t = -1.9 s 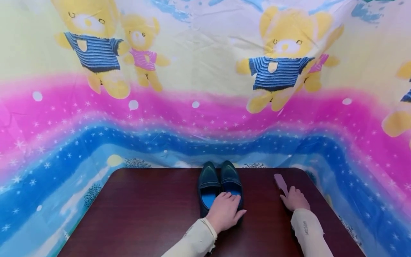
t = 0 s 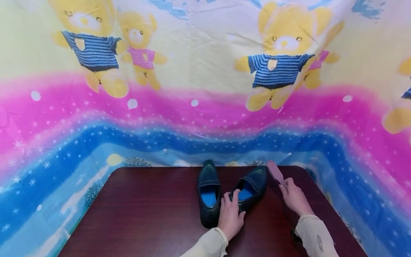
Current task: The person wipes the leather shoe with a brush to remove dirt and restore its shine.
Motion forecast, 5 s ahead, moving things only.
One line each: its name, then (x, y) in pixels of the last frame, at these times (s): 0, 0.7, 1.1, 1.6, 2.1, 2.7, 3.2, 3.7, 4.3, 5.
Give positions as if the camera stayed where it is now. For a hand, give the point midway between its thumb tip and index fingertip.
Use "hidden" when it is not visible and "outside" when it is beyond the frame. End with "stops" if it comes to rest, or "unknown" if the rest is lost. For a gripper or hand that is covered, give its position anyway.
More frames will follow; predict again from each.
pink shoe brush: (279, 178) (274, 175) (268, 181) (258, 188) (250, 196) (245, 202) (252, 198) (253, 197) (243, 202) (256, 195)
left hand: (245, 202) (245, 195) (242, 193) (243, 198) (241, 195) stops
right hand: (285, 186) (278, 185) (273, 191) (264, 198) (257, 206) (250, 211) (257, 208) (258, 207) (248, 211) (261, 206)

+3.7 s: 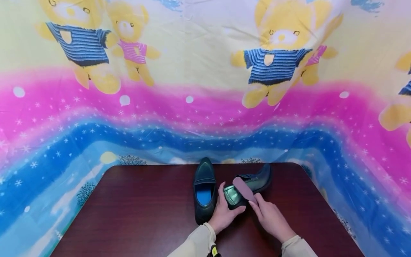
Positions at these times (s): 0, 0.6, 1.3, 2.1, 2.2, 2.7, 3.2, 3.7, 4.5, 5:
pink shoe brush: (249, 195) (239, 200) (252, 193) (240, 202) (241, 201) (250, 195) (241, 198) (238, 201) (250, 194) (253, 193)
right hand: (254, 205) (244, 209) (257, 204) (245, 210) (246, 210) (257, 205) (247, 209) (244, 211) (257, 206) (259, 204)

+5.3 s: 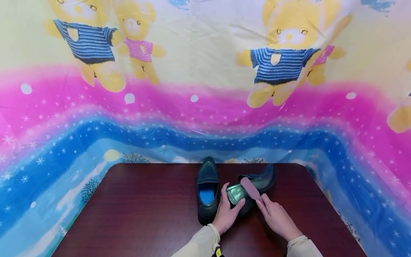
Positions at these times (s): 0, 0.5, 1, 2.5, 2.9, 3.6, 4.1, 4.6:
pink shoe brush: (256, 194) (258, 193) (267, 189) (269, 188) (264, 187) (267, 189) (258, 190) (262, 189)
right hand: (261, 205) (264, 204) (274, 200) (275, 199) (270, 198) (272, 199) (263, 200) (266, 197)

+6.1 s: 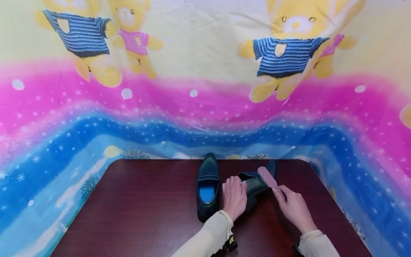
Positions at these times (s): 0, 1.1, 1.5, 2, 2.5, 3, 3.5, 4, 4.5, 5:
dark green leather loafer: (251, 186) (253, 190) (252, 191) (253, 191) (253, 191) (254, 191) (253, 191) (255, 190) (258, 189) (259, 192)
pink shoe brush: (272, 183) (288, 182) (273, 190) (287, 182) (273, 190) (285, 181) (277, 186) (284, 180) (283, 186) (296, 184)
left hand: (247, 185) (244, 187) (244, 188) (246, 188) (245, 188) (247, 190) (246, 189) (250, 188) (256, 187) (256, 191)
right hand: (277, 192) (292, 187) (279, 196) (293, 187) (279, 195) (290, 187) (285, 191) (289, 185) (289, 191) (302, 190)

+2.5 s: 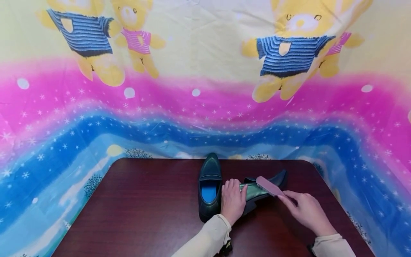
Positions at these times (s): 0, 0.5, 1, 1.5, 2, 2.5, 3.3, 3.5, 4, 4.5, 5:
pink shoe brush: (276, 191) (288, 182) (280, 186) (287, 181) (286, 187) (300, 186) (289, 189) (298, 184) (294, 184) (290, 189) (291, 186)
left hand: (247, 188) (249, 190) (248, 189) (252, 189) (258, 188) (259, 192) stops
right hand: (282, 196) (293, 188) (287, 192) (292, 186) (292, 192) (305, 191) (296, 193) (303, 189) (301, 189) (298, 193) (299, 192)

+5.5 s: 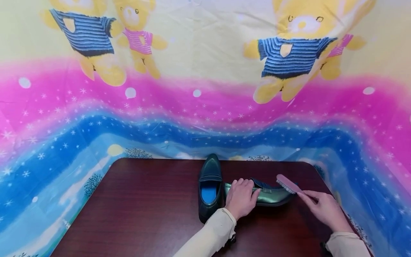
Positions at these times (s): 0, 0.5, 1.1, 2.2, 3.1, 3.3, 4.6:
pink shoe brush: (295, 188) (302, 185) (300, 188) (300, 187) (302, 188) (300, 191) (304, 184)
right hand: (302, 194) (309, 190) (308, 193) (309, 194) (311, 195) (309, 197) (313, 192)

